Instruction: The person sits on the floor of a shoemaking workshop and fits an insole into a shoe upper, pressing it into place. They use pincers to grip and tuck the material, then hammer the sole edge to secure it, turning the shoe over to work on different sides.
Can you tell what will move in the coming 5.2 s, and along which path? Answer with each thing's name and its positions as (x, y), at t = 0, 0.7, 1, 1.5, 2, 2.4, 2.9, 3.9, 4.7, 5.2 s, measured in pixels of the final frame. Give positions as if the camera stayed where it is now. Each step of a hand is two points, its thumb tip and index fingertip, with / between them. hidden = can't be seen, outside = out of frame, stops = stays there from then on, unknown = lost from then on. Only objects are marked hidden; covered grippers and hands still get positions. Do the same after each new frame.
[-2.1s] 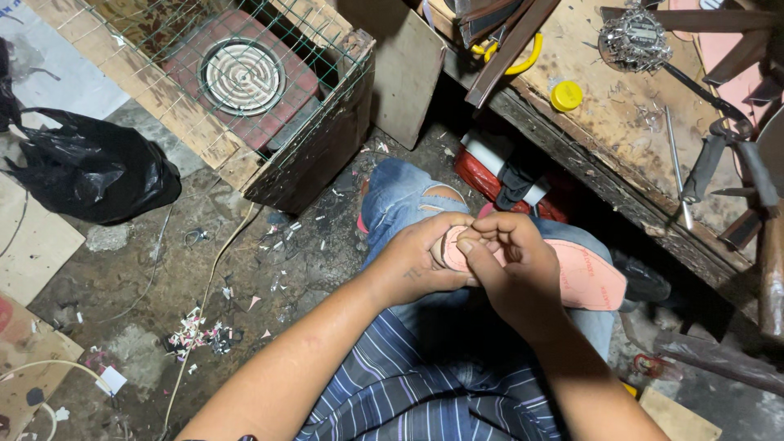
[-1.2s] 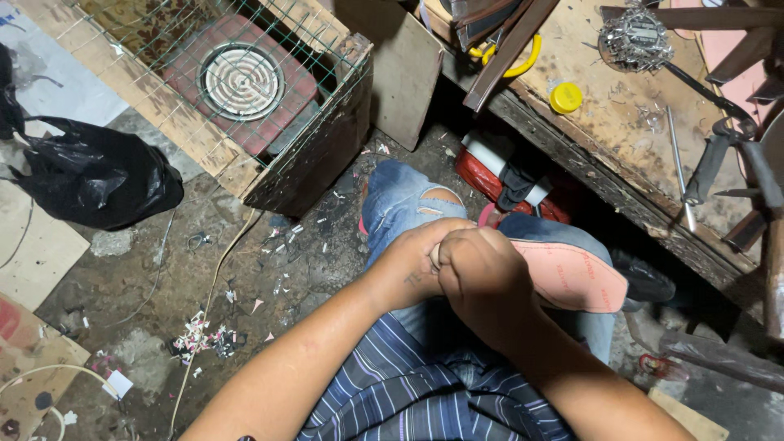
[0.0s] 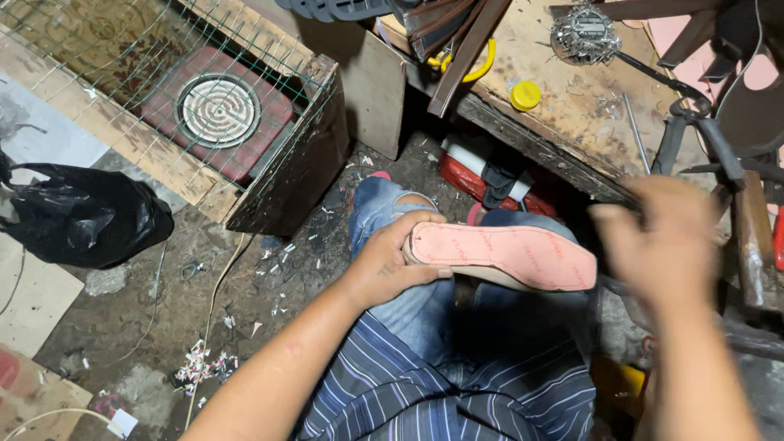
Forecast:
wooden shoe last with pink insole: (500, 255) (508, 252) (503, 250) (501, 249) (498, 246) (497, 236) (543, 302) (482, 327) (467, 289) (465, 309)
wooden-handled hammer: (752, 227) (585, 263) (522, 276) (499, 274) (546, 266) (779, 235) stops
left hand: (442, 275)/(443, 223) (450, 270)/(446, 218) (447, 268)/(443, 218) (444, 266)/(443, 217) (444, 264)/(441, 213) (465, 257)/(456, 211) (540, 334)/(568, 280) (475, 244)/(525, 271) (476, 220)/(486, 219) (488, 255)/(484, 243)
right hand: (604, 215)/(630, 197) (749, 296)/(756, 303) (522, 320)/(518, 319) (494, 320)/(495, 296) (527, 301)/(533, 300) (752, 283)/outside (687, 286)/(695, 248) (538, 296)/(540, 258) (532, 240)/(521, 210) (515, 283)/(524, 230)

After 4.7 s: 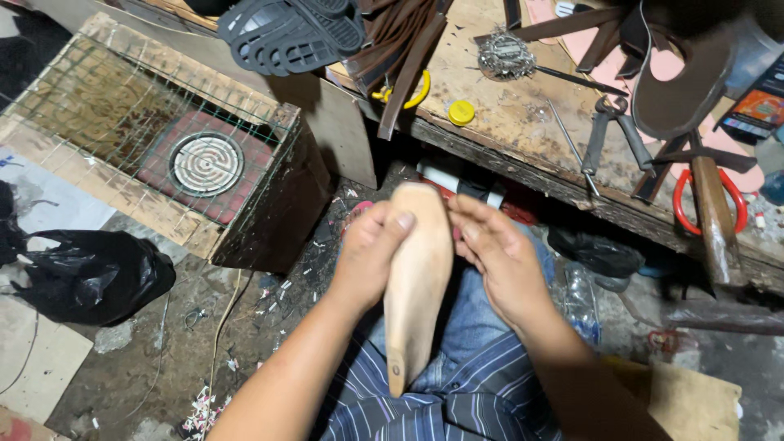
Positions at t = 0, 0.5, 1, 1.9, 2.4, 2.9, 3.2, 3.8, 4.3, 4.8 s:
wooden shoe last with pink insole: (416, 282) (415, 298) (421, 307) (438, 318) (450, 244) (445, 247) (447, 248) (449, 237) (449, 233) (447, 240)
small metal nail: hidden hidden hidden hidden hidden hidden hidden hidden (522, 93) (536, 205)
left hand: (410, 217)/(424, 217) (425, 246)/(424, 238) (437, 268)/(439, 242) (429, 313)/(471, 294) (458, 275)/(461, 209) (490, 288)/(501, 247) (490, 287)/(499, 247) (490, 273)/(498, 235) (490, 267)/(497, 229) (489, 276)/(495, 235)
right hand: (468, 231)/(458, 207) (455, 269)/(460, 223) (465, 275)/(473, 229) (489, 276)/(484, 249) (523, 286)/(526, 259) (519, 289)/(525, 268) (525, 291)/(526, 267) (567, 147)/(573, 139) (504, 96)/(508, 97) (548, 205)/(548, 201)

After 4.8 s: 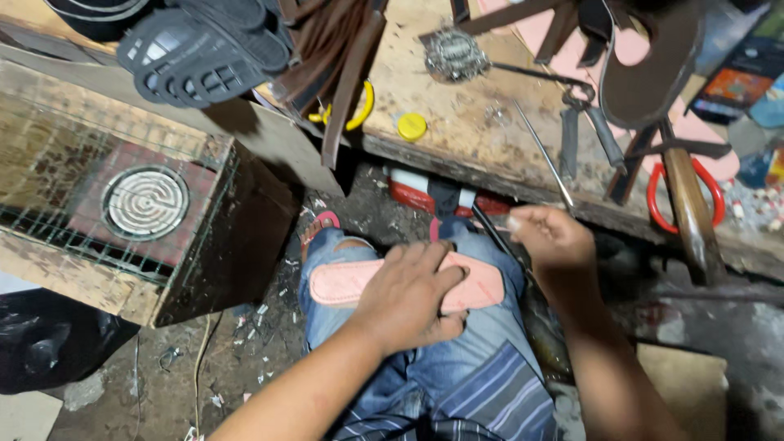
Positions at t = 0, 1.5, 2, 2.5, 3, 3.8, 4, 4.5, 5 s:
wooden shoe last with pink insole: (407, 284) (403, 286) (407, 294) (413, 294) (411, 291) (410, 290) (411, 291) (402, 273) (390, 356)
wooden-handled hammer: (687, 202) (687, 202) (687, 202) (691, 201) (534, 323) (637, 373) (538, 317) (704, 216) (700, 254)
small metal nail: (502, 228) (470, 279) (473, 288) (478, 292) hidden hidden hidden hidden hidden
left hand: (457, 321)/(459, 273) (458, 318)/(459, 273) (465, 322)/(463, 262) (469, 323)/(466, 263) (465, 322)/(463, 264) (466, 322)/(463, 260) (465, 323)/(465, 260) (443, 297)/(442, 252) (396, 345)/(397, 291)
right hand: (515, 225)/(515, 219) (471, 291)/(474, 287) (475, 297)/(479, 279) (677, 256)/(726, 229) (543, 375)/(556, 359) (554, 382)/(554, 376) (531, 359)/(542, 369) (680, 254)/(725, 241) (443, 336)/(449, 275)

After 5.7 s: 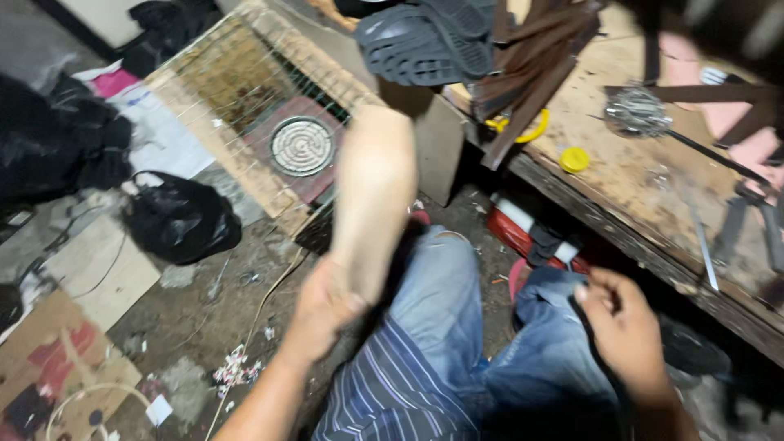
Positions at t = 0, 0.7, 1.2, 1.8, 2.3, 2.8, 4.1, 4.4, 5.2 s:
wooden shoe last with pink insole: (371, 202) (263, 213) (290, 173) (293, 134) (290, 154) (286, 170) (238, 209) (259, 211) (519, 300)
left hand: (358, 300)/(358, 250) (257, 234)/(263, 239) (277, 204)/(282, 195) (279, 153)/(276, 143) (275, 185)/(281, 183) (272, 204)/(278, 196) (253, 182)/(244, 167) (291, 230)/(291, 194) (459, 328)/(492, 279)
right hand: (582, 288)/(596, 269) (608, 314)/(623, 316) (622, 326)/(641, 324) (622, 326)/(638, 323) (612, 315)/(630, 313) (614, 321)/(632, 315) (625, 291)/(639, 284) (740, 206)/(770, 191) outside

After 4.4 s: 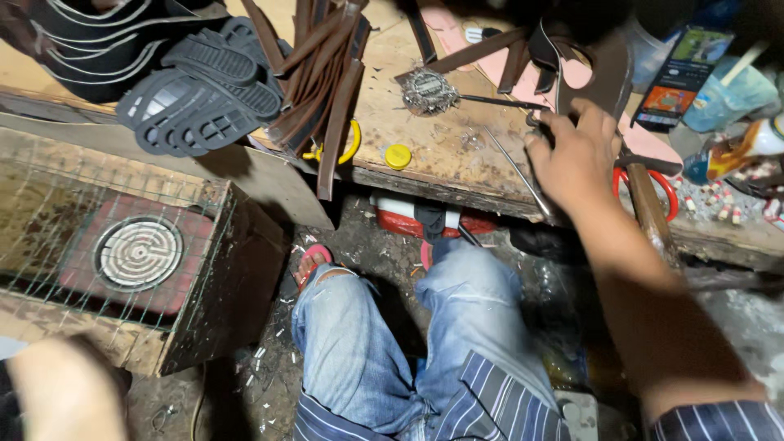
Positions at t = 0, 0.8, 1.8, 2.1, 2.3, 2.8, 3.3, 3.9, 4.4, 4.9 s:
wooden shoe last with pink insole: (67, 392) (404, 317) (362, 407) (395, 316) (403, 304) (407, 303) (411, 301) (416, 301) stops
black shoe upper with brown lining: (593, 80) (613, 105) (372, 372) outside outside (111, 291) (113, 296) (87, 283) (72, 263) (108, 288)
left hand: (127, 385)/(117, 338) (358, 382)/(371, 311) (309, 403)/(293, 317) outside outside (84, 328)/(109, 323) (80, 331)/(108, 335) (75, 315)/(97, 309) (47, 312)/(77, 284) (67, 335)/(103, 329)
right hand: (530, 144)/(544, 123) (666, 174)/(696, 140) (478, 319)/(467, 276) (485, 295)/(487, 270) (490, 304)/(495, 282) (493, 286)/(501, 269) (493, 286)/(505, 278) (496, 291)/(506, 280) stops

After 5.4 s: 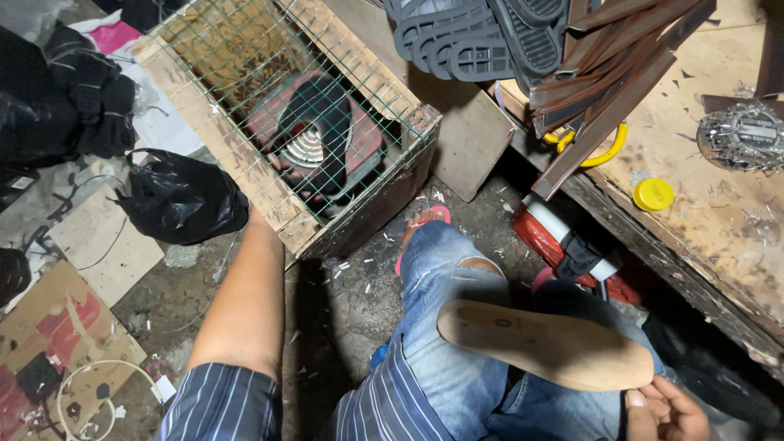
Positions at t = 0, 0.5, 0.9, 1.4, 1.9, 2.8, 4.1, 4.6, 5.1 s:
wooden shoe last with pink insole: (545, 345) (538, 343) (528, 375) (528, 375) (547, 351) (587, 406) (588, 402) (589, 409) outside
black shoe upper with brown lining: (314, 132) (160, 227) (496, 342) (596, 406) (560, 359) (594, 414) (598, 408) (601, 416) outside
left hand: (257, 142)/(279, 144) (143, 271)/(164, 246) (364, 363)/(383, 292) (507, 437)/(502, 315) (471, 310)/(445, 276) (504, 353)/(507, 350) (498, 363)/(504, 344) (501, 382)/(504, 349) outside/(658, 429)
right hand: (635, 392)/(651, 387) (647, 405)/(662, 392) (634, 440)/(630, 394) outside/(709, 432) (668, 369)/(668, 371) outside outside outside (732, 420)/(741, 415)

